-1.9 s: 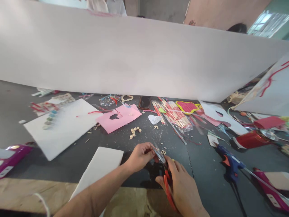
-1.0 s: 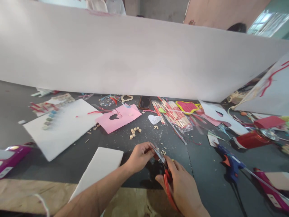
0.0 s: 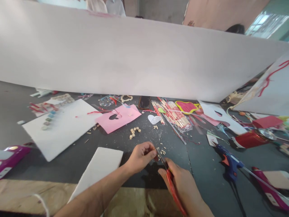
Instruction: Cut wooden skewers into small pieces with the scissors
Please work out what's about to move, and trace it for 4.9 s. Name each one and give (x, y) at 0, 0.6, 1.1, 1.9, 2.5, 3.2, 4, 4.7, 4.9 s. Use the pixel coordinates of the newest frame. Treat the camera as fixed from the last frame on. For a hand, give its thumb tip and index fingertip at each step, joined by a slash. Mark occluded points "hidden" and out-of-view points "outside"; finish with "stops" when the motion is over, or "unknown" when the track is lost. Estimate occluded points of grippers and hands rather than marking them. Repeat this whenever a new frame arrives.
right hand: (162, 169)/(161, 160) (162, 173)/(164, 160) (164, 171)/(163, 163) (162, 172)/(165, 159) (162, 171)/(165, 161) (162, 172)/(164, 160) (163, 171)/(164, 163) (161, 170)/(162, 165) (162, 172)/(164, 169)

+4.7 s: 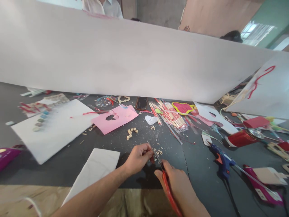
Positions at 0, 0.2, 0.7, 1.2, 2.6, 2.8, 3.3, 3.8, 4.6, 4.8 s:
red and yellow handled scissors: (163, 171) (161, 171) (188, 155) (189, 158) stops
short wooden skewer: (151, 151) (153, 150) (150, 146) (150, 146) (141, 138) (137, 138) (133, 138) (132, 139) (134, 140) (136, 140)
pile of cut skewer pieces: (158, 153) (158, 153) (158, 153) (158, 153) (158, 153) (155, 153) (156, 152) (142, 155) (140, 157) (140, 157)
left hand: (156, 151)/(154, 157) (156, 152)/(154, 159) (152, 145)/(150, 149) (152, 145)/(151, 149) (143, 138)/(143, 141) (140, 137)/(140, 140) (135, 138)/(136, 141) (135, 139)/(135, 141) (136, 140)/(136, 142) (137, 140)/(138, 143)
right hand: (158, 170)/(159, 165) (158, 171)/(161, 168) (193, 158)/(193, 150) (169, 128)/(169, 125) (158, 146)/(157, 141) (154, 154)/(152, 148) (157, 155)/(155, 149) (144, 158)/(141, 155) (148, 155)/(145, 153) (155, 147)/(151, 143)

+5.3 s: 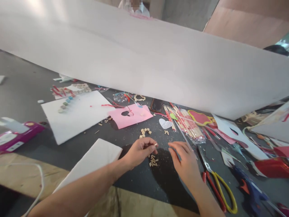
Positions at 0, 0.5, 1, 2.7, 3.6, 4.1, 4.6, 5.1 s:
short wooden skewer: (155, 145) (154, 144) (157, 144) (158, 145) (149, 133) (151, 135) stops
black smartphone: (157, 105) (157, 105) (155, 101) (158, 107) (161, 90) (161, 92) stops
left hand: (157, 145)/(158, 146) (155, 145)/(156, 144) (155, 145)/(159, 144) (156, 147)/(160, 146) (150, 132)/(151, 134) (152, 133)/(153, 136) stops
right hand: (172, 150)/(168, 144) (168, 150)/(165, 140) (153, 103)/(159, 99) (159, 107)/(161, 103) (154, 94)/(168, 90) (155, 97)/(169, 92) (161, 105)/(163, 96) (164, 96)/(165, 89)

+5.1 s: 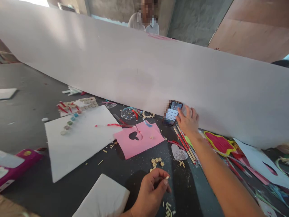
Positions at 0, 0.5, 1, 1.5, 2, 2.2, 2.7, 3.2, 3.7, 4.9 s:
short wooden skewer: (167, 178) (167, 179) (167, 178) (167, 178) (167, 178) (167, 177) (167, 177) (167, 178) (168, 179) (176, 200)
left hand: (170, 177)/(168, 179) (169, 178)/(169, 180) (170, 178)/(169, 180) (171, 177)/(169, 179) (170, 177)/(168, 179) (169, 177)/(168, 179) (170, 177)/(168, 179) (170, 178)/(169, 179) (170, 180)/(169, 180) (179, 203)/(177, 201)
right hand: (177, 118)/(178, 109) (171, 128)/(171, 119) (170, 130)/(169, 123) (169, 127)/(169, 119) (168, 128)/(167, 121) (167, 127)/(166, 121) (168, 127)/(166, 120) (181, 133)/(177, 132) (181, 144)/(178, 141) outside

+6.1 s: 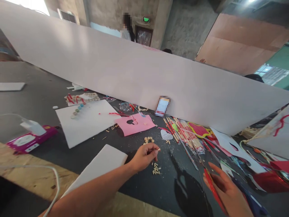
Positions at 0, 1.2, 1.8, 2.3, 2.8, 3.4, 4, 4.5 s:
red and yellow handled scissors: (208, 177) (187, 163) stops
short wooden skewer: (158, 150) (154, 144) (160, 153) (161, 154) (163, 157) (163, 157) stops
left hand: (160, 150)/(160, 152) (155, 144)/(156, 145) (162, 153)/(162, 157) (163, 155)/(162, 161) (165, 157)/(165, 161) (164, 157)/(163, 163) (162, 160)/(163, 166) (162, 162)/(163, 166)
right hand: (208, 174)/(208, 163) (163, 168)/(160, 170) (165, 163)/(162, 165) (166, 158)/(162, 158) (165, 158)/(164, 160) (165, 158)/(164, 161) (165, 158)/(165, 164) (165, 159)/(165, 164)

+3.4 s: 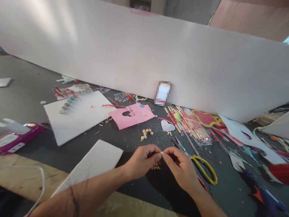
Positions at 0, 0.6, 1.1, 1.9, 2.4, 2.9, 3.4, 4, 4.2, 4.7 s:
short wooden skewer: (162, 153) (162, 155) (161, 155) (162, 155) (160, 158) (158, 158) stops
left hand: (163, 154)/(163, 160) (160, 157)/(162, 163) (160, 158)/(162, 163) (161, 156)/(161, 162) (160, 161)/(161, 165) (161, 161)/(162, 162) (163, 158)/(161, 160) (162, 159)/(161, 161) stops
right hand: (164, 154)/(163, 158) (164, 155)/(164, 160) (164, 156)/(164, 161) (164, 155)/(164, 160) (164, 157)/(164, 165) (164, 156)/(166, 165) (164, 156)/(165, 162) stops

